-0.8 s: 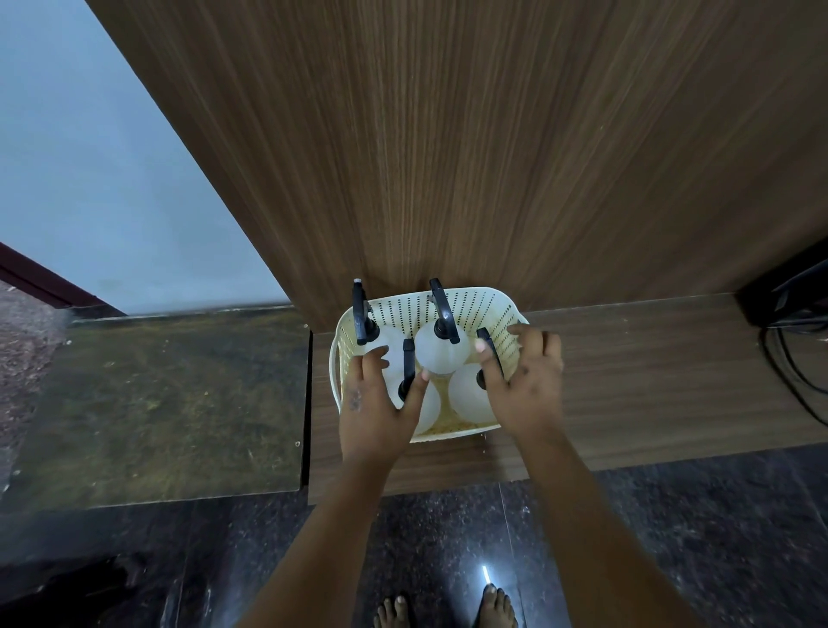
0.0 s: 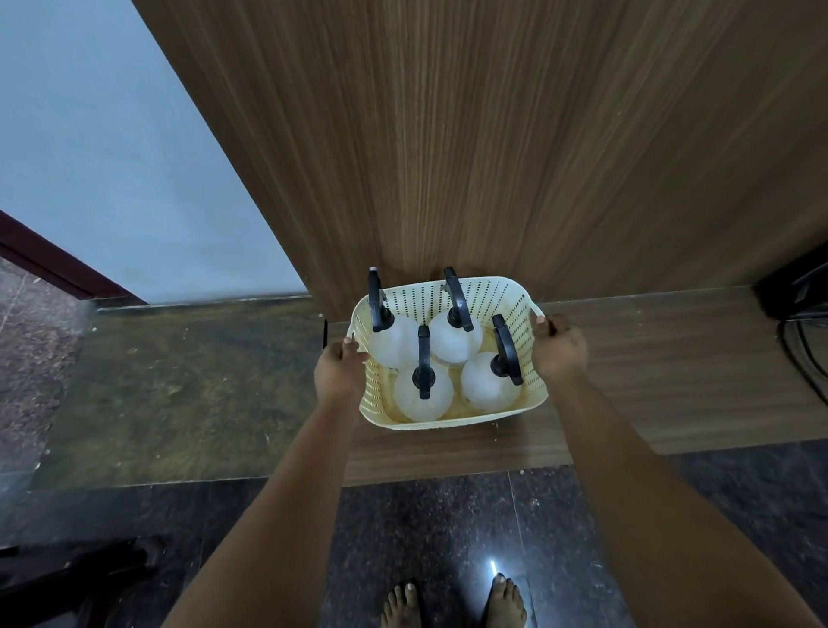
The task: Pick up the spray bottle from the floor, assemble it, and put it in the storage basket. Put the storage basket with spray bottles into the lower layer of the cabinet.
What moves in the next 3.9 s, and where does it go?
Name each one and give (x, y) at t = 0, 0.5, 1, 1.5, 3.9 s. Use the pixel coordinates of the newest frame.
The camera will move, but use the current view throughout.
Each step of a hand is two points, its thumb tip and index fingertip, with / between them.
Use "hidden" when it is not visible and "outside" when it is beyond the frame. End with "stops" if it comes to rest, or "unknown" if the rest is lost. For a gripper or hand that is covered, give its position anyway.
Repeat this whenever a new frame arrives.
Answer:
cream plastic basket with spray bottles: (448, 354) (450, 368) (471, 436) (535, 609) (460, 431)
left hand: (345, 340)/(358, 348) (348, 362)/(363, 360) (349, 427)/(366, 423) (404, 602)/(420, 601) (409, 429)/(407, 426)
right hand: (543, 315)/(535, 327) (548, 331)/(541, 340) (588, 399)/(571, 408) (667, 569)/(638, 561) (522, 425)/(519, 411)

